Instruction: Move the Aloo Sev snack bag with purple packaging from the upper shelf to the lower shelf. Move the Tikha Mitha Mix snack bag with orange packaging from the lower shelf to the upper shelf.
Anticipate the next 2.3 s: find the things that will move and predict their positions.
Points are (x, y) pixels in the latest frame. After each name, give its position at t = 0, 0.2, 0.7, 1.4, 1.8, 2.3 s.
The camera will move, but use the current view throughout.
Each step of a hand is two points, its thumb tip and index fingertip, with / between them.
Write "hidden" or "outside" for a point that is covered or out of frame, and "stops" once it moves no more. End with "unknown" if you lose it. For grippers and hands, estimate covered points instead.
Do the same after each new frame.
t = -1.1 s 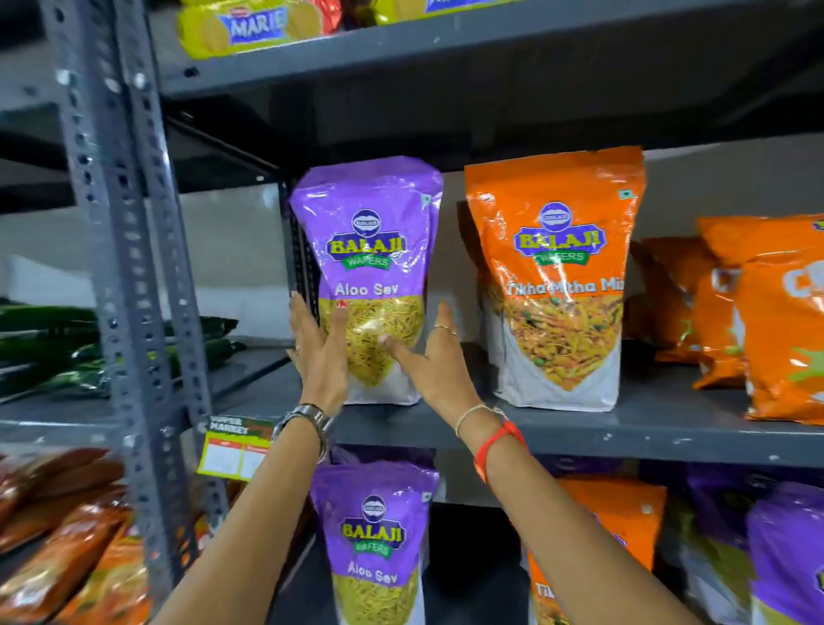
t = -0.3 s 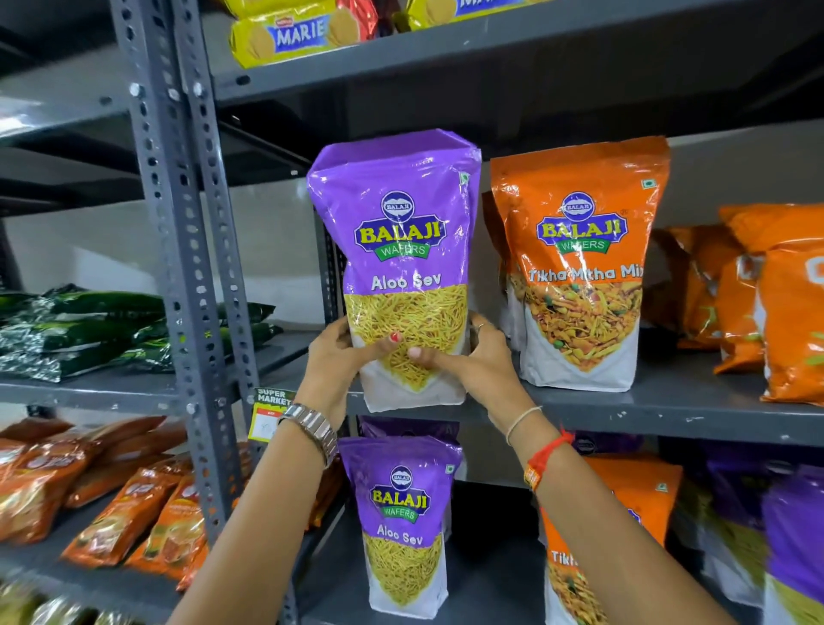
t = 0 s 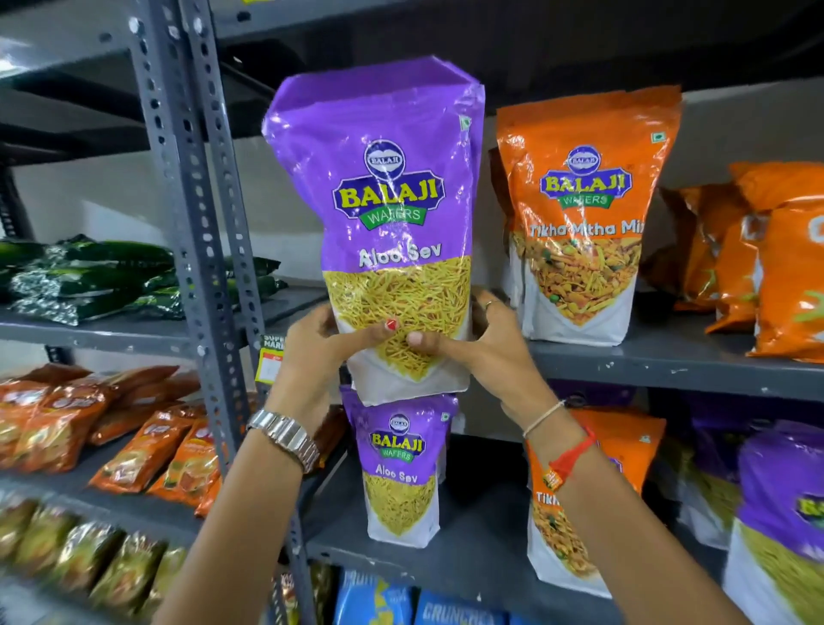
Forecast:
purple Balaji Aloo Sev bag: (390, 238) (394, 318) (442, 474) (465, 470) stops
left hand: (394, 333)/(378, 308) (411, 428)/(390, 382) (469, 565)/(413, 527) (497, 533)/(440, 520) (524, 551)/(518, 522) (565, 553)/(536, 514)
right hand: (407, 337)/(434, 298) (426, 433)/(445, 373) (471, 572)/(472, 506) (496, 541)/(501, 499) (582, 563)/(636, 539) (591, 570)/(617, 552)

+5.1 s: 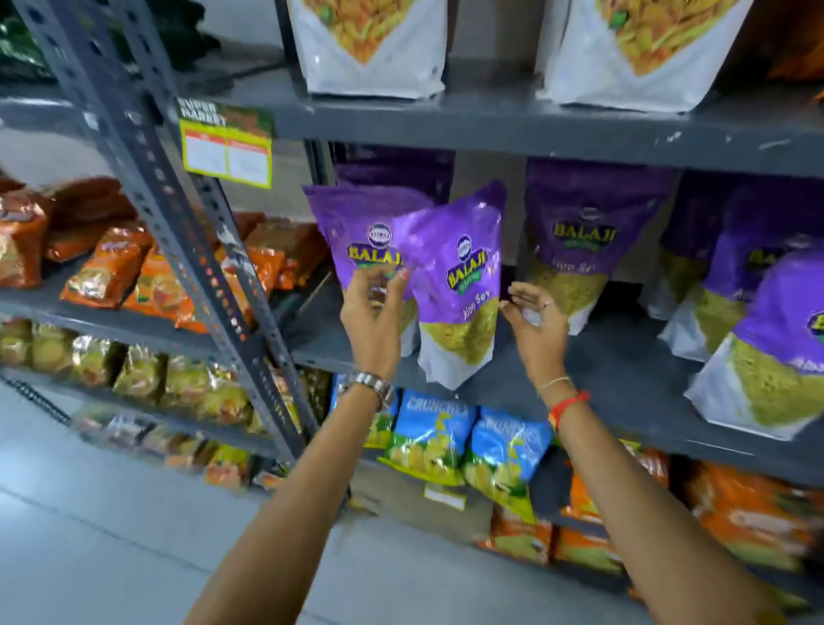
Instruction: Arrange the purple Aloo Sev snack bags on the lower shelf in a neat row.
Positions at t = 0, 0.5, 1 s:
purple Balaji Aloo Sev bag: (458, 285) (458, 288) (536, 284)
left hand: (404, 272)/(395, 266) (450, 342)/(423, 332) (492, 323)/(487, 313)
right hand: (503, 310)/(508, 295) (478, 327)/(489, 300) (545, 329)/(558, 323)

